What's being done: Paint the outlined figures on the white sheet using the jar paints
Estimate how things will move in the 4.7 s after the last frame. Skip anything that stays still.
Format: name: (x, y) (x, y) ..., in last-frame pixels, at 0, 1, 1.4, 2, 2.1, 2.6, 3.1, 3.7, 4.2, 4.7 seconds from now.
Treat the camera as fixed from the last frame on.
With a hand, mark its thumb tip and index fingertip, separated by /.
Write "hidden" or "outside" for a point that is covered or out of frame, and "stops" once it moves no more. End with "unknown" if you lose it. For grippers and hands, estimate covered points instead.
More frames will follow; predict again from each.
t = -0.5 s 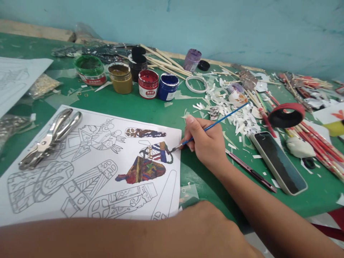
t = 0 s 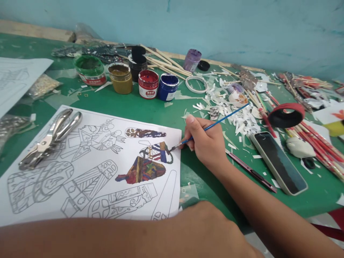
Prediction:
right hand: (183, 113)/(188, 141) (178, 120)/(188, 145) (178, 120)/(189, 144) (176, 119)/(187, 144) (175, 120)/(187, 145) (176, 121)/(186, 146) (173, 124)/(186, 148) stops

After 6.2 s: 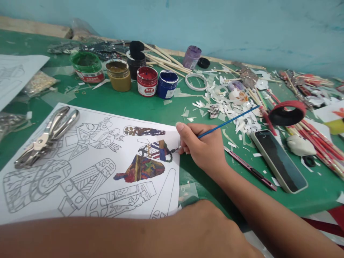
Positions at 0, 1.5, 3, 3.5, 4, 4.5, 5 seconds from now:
blue paintbrush: (215, 129) (217, 129) (216, 129) (217, 130) (265, 125) (252, 127) (253, 128)
left hand: outside outside outside outside outside (55, 92)/(63, 87) (118, 84)/(92, 58)
right hand: (174, 122)/(184, 148) (175, 122)/(185, 148) (176, 124)/(186, 149) (173, 124)/(183, 151) (240, 96)/(214, 129) (249, 95)/(210, 127) (246, 94)/(209, 128)

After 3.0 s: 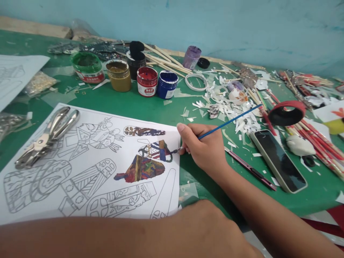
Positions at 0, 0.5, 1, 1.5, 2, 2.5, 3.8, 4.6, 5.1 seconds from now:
blue paintbrush: (216, 129) (217, 130) (265, 126) (252, 127) (253, 128) (304, 94) (263, 97) (254, 109) (284, 101)
ochre yellow paint jar: (119, 76) (119, 76) (119, 76) (119, 76) (114, 78) (107, 59) (151, 116) (144, 110) (147, 111)
left hand: outside outside outside (57, 92)/(64, 87) (118, 84)/(93, 58) (123, 73)/(89, 21) (160, 127)/(152, 98) (157, 122)/(140, 95) (158, 123)/(144, 95)
right hand: (176, 124)/(186, 149) (173, 125)/(183, 151) (240, 96)/(214, 129) (249, 95)/(210, 127) (246, 95)/(209, 128) (337, 36)/(239, 97) (251, 45)/(209, 106) (232, 71)/(202, 112) (281, 48)/(218, 108)

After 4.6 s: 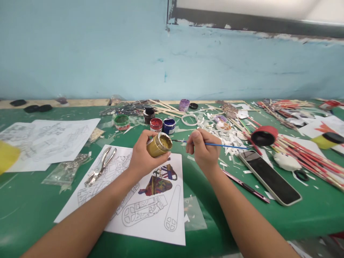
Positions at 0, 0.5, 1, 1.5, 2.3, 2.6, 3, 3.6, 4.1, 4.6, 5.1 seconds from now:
blue paintbrush: (210, 144) (217, 141) (216, 141) (219, 140) (208, 137) (218, 148) (203, 161) (202, 161) (203, 161) stops
ochre yellow paint jar: (159, 145) (161, 145) (163, 145) (163, 145) (163, 147) (156, 139) (154, 136) (156, 137) stops
left hand: (167, 152)/(158, 139) (168, 152)/(159, 138) (168, 153)/(164, 136) (168, 153)/(164, 137) (169, 154)/(163, 138) (164, 147)/(155, 133) (165, 143)/(152, 132) (171, 145)/(155, 133) stops
right hand: (195, 130)/(189, 146) (206, 126)/(195, 144) (206, 126)/(194, 146) (210, 123)/(199, 144) (204, 117)/(199, 136) (213, 129)/(205, 149) (189, 150)/(190, 167) (181, 152)/(191, 169) (182, 153)/(192, 171) (184, 153)/(194, 170) (184, 153)/(194, 170)

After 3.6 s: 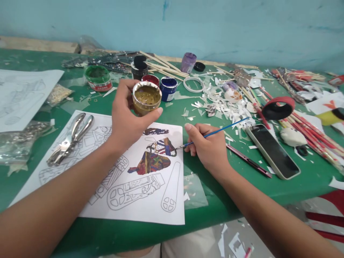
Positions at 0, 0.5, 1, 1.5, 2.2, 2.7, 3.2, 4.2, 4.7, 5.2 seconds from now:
blue paintbrush: (211, 133) (212, 134) (215, 134) (215, 134) (216, 135) (217, 135) (217, 136) (244, 137) (242, 133) (220, 132)
ochre yellow paint jar: (146, 98) (147, 99) (147, 98) (147, 98) (147, 98) (147, 98) (147, 98) (168, 123) (168, 124) (154, 105)
left hand: (169, 110)/(144, 92) (169, 111)/(144, 92) (171, 112)/(144, 91) (169, 111)/(144, 91) (168, 111)/(144, 91) (166, 109)/(146, 93) (166, 109)/(145, 92) (170, 133)/(177, 112) (169, 134)/(178, 112) (166, 118)/(157, 95)
right hand: (183, 122)/(194, 144) (183, 123)/(194, 146) (186, 122)/(196, 144) (186, 123)/(197, 145) (185, 128)/(201, 147) (186, 128)/(202, 147) (185, 129)/(200, 148) (229, 114)/(208, 132) (222, 111)/(207, 130) (202, 114)/(196, 141)

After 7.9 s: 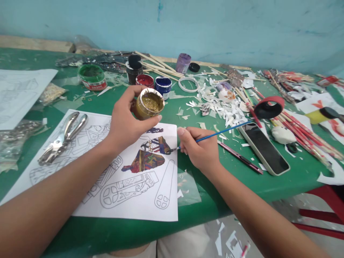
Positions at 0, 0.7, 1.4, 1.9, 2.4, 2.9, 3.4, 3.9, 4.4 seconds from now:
blue paintbrush: (212, 135) (211, 137) (212, 135) (211, 136) (228, 131) (264, 125) (213, 142) (195, 152) (193, 153)
ochre yellow paint jar: (148, 105) (149, 105) (149, 104) (148, 105) (144, 102) (127, 92) (94, 119) (95, 138) (97, 138)
left hand: (161, 118)/(150, 95) (161, 117)/(152, 96) (161, 117)/(152, 96) (161, 117)/(152, 95) (158, 114)/(145, 90) (143, 102)/(123, 77) (121, 128)/(95, 105) (109, 145)/(76, 112) (107, 149)/(81, 117)
right hand: (177, 127)/(184, 149) (177, 129)/(187, 151) (179, 126)/(186, 150) (180, 125)/(187, 149) (207, 111)/(197, 134) (265, 97)/(235, 107) (191, 123)/(186, 143) (175, 137)/(172, 155) (170, 138)/(171, 158)

